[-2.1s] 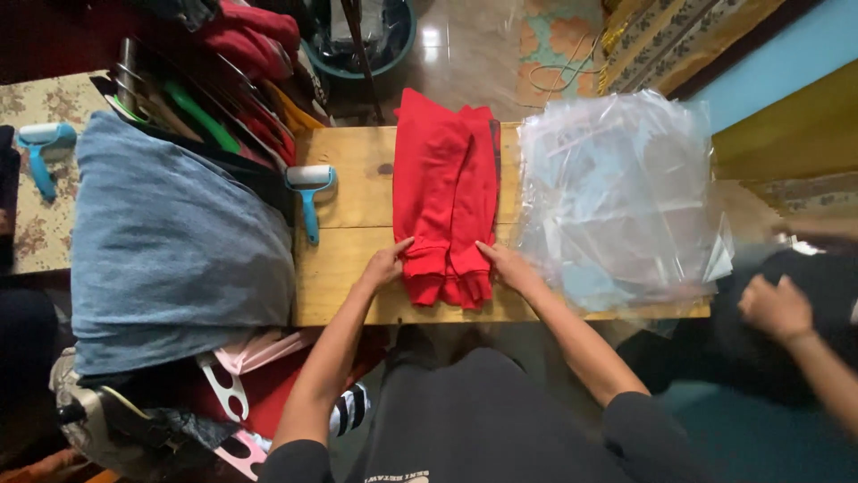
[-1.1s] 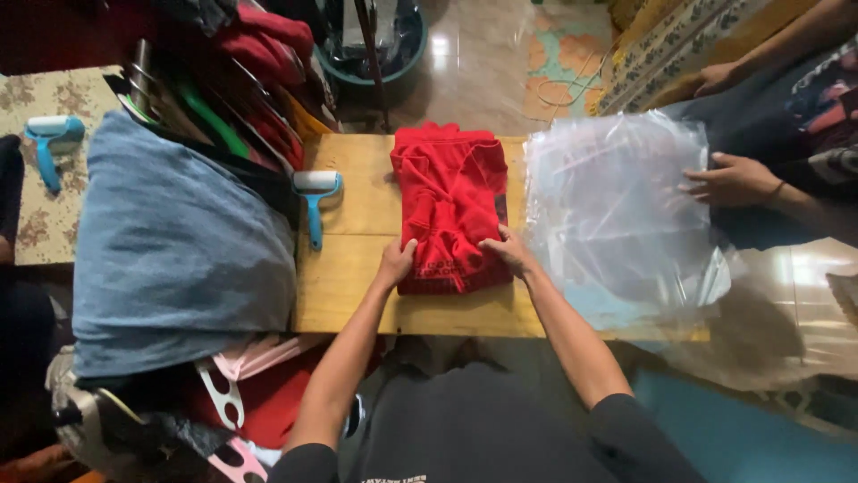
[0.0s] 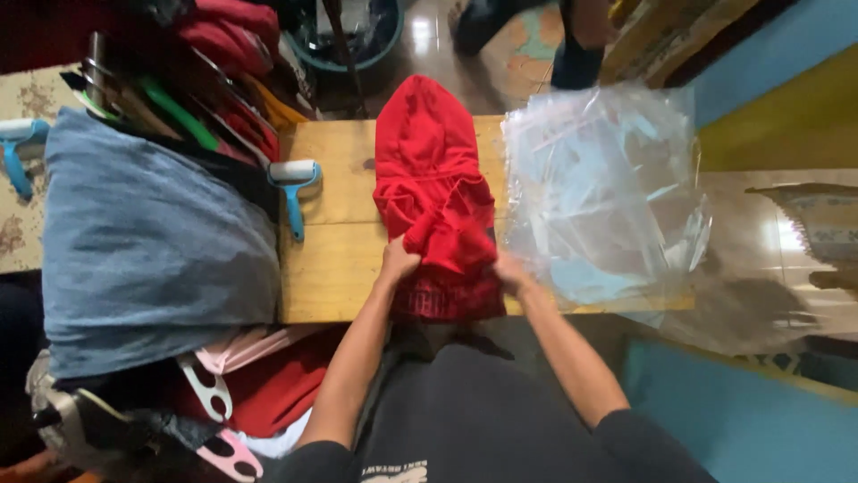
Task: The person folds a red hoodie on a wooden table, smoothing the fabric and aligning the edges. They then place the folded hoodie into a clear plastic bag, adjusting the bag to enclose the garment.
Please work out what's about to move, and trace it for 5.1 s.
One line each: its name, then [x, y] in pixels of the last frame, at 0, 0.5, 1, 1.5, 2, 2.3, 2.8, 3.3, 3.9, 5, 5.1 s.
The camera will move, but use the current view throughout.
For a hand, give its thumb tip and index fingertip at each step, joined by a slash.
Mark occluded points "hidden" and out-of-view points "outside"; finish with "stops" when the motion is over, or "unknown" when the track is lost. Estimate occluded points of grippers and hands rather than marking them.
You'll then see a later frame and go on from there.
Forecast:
red hoodie with black print: [437, 208] [424, 169] [442, 186] [440, 179] [440, 214] [441, 210] [428, 193] [434, 212] [436, 96] [421, 179] [421, 184]
left hand: [415, 254]/[417, 247] [382, 198]/[382, 191] [396, 196]/[390, 202] [403, 187]/[374, 194] [405, 236]/[381, 212] [408, 160]/[381, 142] [392, 203]/[392, 205] [406, 218]/[361, 200] [380, 143]/[368, 127] [410, 215]/[391, 189] [408, 217]/[391, 190]
right hand: [475, 265]/[465, 258] [478, 179]/[468, 164] [497, 198]/[494, 203] [457, 175]/[497, 167] [464, 222]/[485, 210] [449, 154]/[474, 127] [486, 221]/[474, 202] [453, 214]/[492, 196] [477, 133]/[486, 121] [426, 218]/[441, 188] [431, 216]/[445, 188]

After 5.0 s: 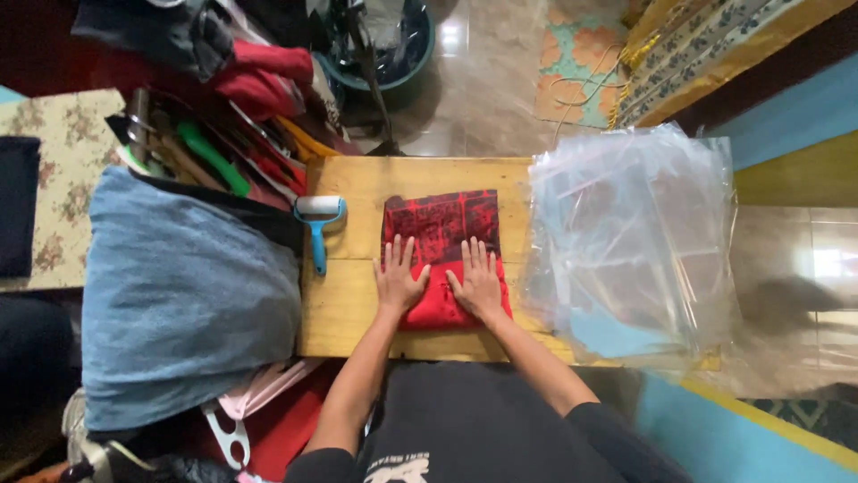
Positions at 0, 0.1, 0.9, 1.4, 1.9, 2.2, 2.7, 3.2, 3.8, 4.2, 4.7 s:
blue lint roller: [318, 223] [318, 223] [353, 217] [375, 278] [403, 221] [328, 247] stops
clear plastic bag: hidden hidden hidden hidden hidden hidden [631, 244] [643, 248] [643, 243] [658, 227] [721, 219]
left hand: [429, 267]/[412, 239] [427, 269]/[412, 240] [341, 246]/[340, 238] [365, 274]/[351, 274] [398, 227]/[387, 227] [330, 259]/[330, 267] [363, 283]/[339, 273] [376, 299]/[361, 288] [404, 278]/[394, 264] [392, 278]/[385, 264] [556, 274]/[534, 261]
right hand: [446, 272]/[462, 241] [450, 268]/[466, 240] [430, 260]/[423, 235] [465, 295]/[470, 267] [459, 307]/[453, 258] [505, 262]/[516, 245] [586, 241]/[592, 238] [686, 196]/[691, 195] [690, 186]/[699, 185] [757, 146]/[748, 154] [846, 149]/[836, 152]

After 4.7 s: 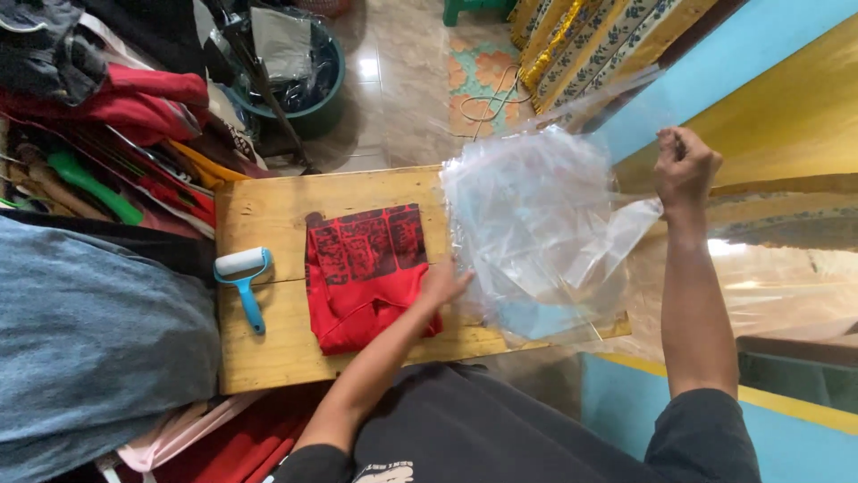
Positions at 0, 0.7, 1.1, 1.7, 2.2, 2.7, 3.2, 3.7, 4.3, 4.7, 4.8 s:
clear plastic bag: hidden [528, 256] [494, 249] [358, 267] [369, 271] [375, 269] [383, 278] [368, 271] [371, 288] [312, 241] [296, 241]
clear plastic bag: [590, 195] [566, 197] [580, 204] [551, 220] [543, 221] [520, 221] [517, 225] [532, 231] [527, 237] hidden hidden
left hand: [475, 269]/[455, 261] [482, 275]/[465, 269] [432, 243]/[427, 252] [307, 324]/[310, 329] [313, 327]/[305, 340] [361, 321]/[359, 312] [429, 322]/[428, 314] [354, 312]/[352, 307] [417, 339]/[419, 324] [268, 258]/[284, 255] [277, 253]/[280, 256]
right hand: [665, 127]/[662, 131] [636, 153]/[632, 160] [649, 155]/[644, 156] [618, 191]/[618, 201] [605, 200]/[635, 186] [492, 235]/[508, 210] [367, 238]/[380, 237] [491, 226]/[512, 207] [353, 292]/[355, 284] [352, 253]/[328, 249] [361, 255]/[320, 239]

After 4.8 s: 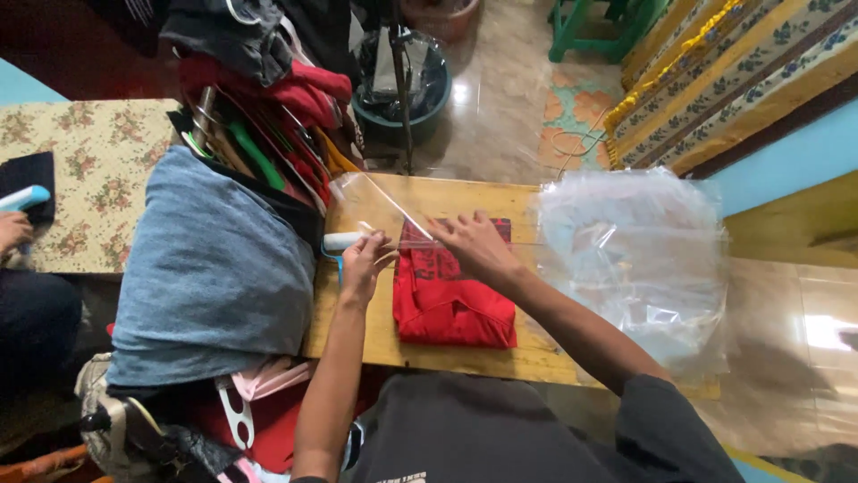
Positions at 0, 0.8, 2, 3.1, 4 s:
red hoodie with black print: [453, 286] [453, 286] [453, 286] [446, 324] [445, 318]
clear plastic bag: [402, 225] [413, 238] [471, 221] [450, 210] [464, 213]
left hand: [381, 234]/[382, 238] [380, 255]/[378, 251] [413, 264]/[395, 253] [456, 271]/[448, 273] [460, 257]/[460, 246]
right hand: [460, 248]/[428, 226] [399, 251]/[395, 246] [477, 279]/[506, 273] [455, 244]/[456, 242] [466, 233]/[464, 232]

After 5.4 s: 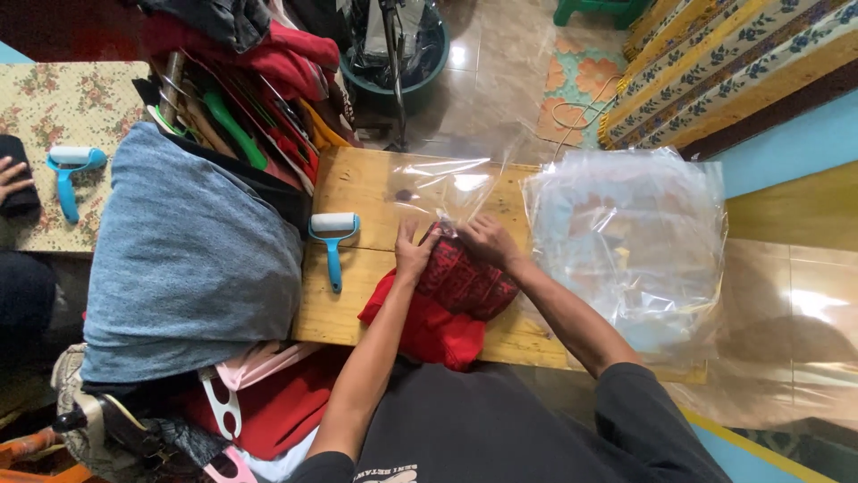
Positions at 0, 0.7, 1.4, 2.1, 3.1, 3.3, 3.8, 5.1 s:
red hoodie with black print: [441, 295] [439, 289] [439, 290] [440, 292] [438, 287] [430, 287] [426, 286] [439, 288]
clear plastic bag: [449, 185] [460, 197] [438, 203] [425, 209] [434, 201] [430, 204] [433, 203] [444, 208]
left hand: [441, 233]/[406, 213] [421, 230]/[387, 207] [431, 236]/[424, 238] [446, 257]/[432, 241] [410, 242]/[399, 235] [401, 240]/[393, 235] [412, 257]/[393, 237] [406, 247]/[404, 264]
right hand: [457, 232]/[459, 231] [455, 227]/[456, 226] [463, 230]/[463, 228] [468, 233]/[474, 218] [486, 241]/[482, 239] [488, 250]/[484, 244] [481, 240]/[475, 244] [496, 256]/[495, 255]

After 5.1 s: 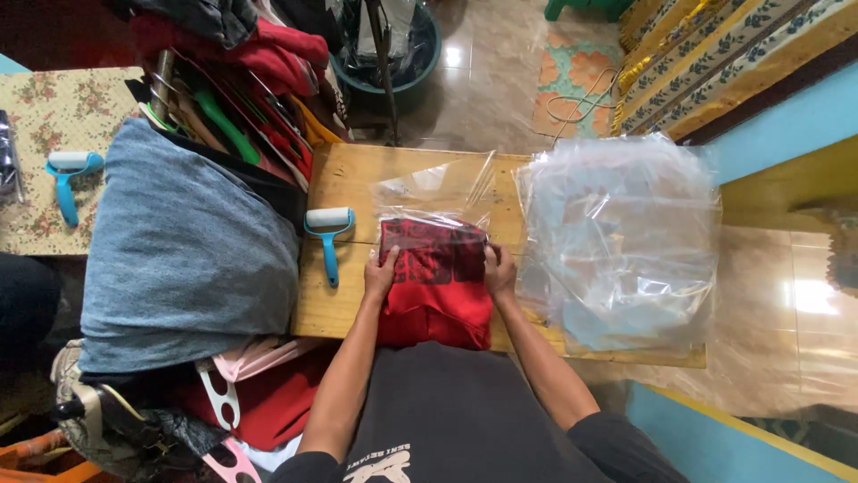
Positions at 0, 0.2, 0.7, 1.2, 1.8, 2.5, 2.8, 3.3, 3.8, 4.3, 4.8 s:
red hoodie with black print: [433, 282] [434, 282] [437, 288] [437, 288] [436, 281] [442, 283] [441, 284] [443, 276] [450, 280] [448, 247] [448, 242]
clear plastic bag: [434, 201] [433, 200] [436, 213] [435, 212] [444, 219] [444, 223] [441, 245] [444, 228] [448, 227] [448, 201] [449, 203]
left hand: [398, 241]/[397, 259] [399, 243]/[371, 245] [386, 267]/[387, 262] [406, 247]/[393, 254] [416, 252]/[409, 259] [424, 283]/[421, 275] [421, 312]/[417, 287] [417, 280]/[407, 271] [415, 291]/[400, 285] [418, 264]/[397, 254] [472, 322]/[478, 270]
right hand: [488, 246]/[487, 246] [488, 238]/[492, 234] [494, 253]/[499, 260] [489, 234]/[486, 228] [484, 264]/[483, 276] [498, 259]/[496, 278] [495, 302]/[498, 301] [482, 286]/[484, 281] [497, 297]/[509, 277] [478, 273]/[486, 253] [510, 253]/[511, 246]

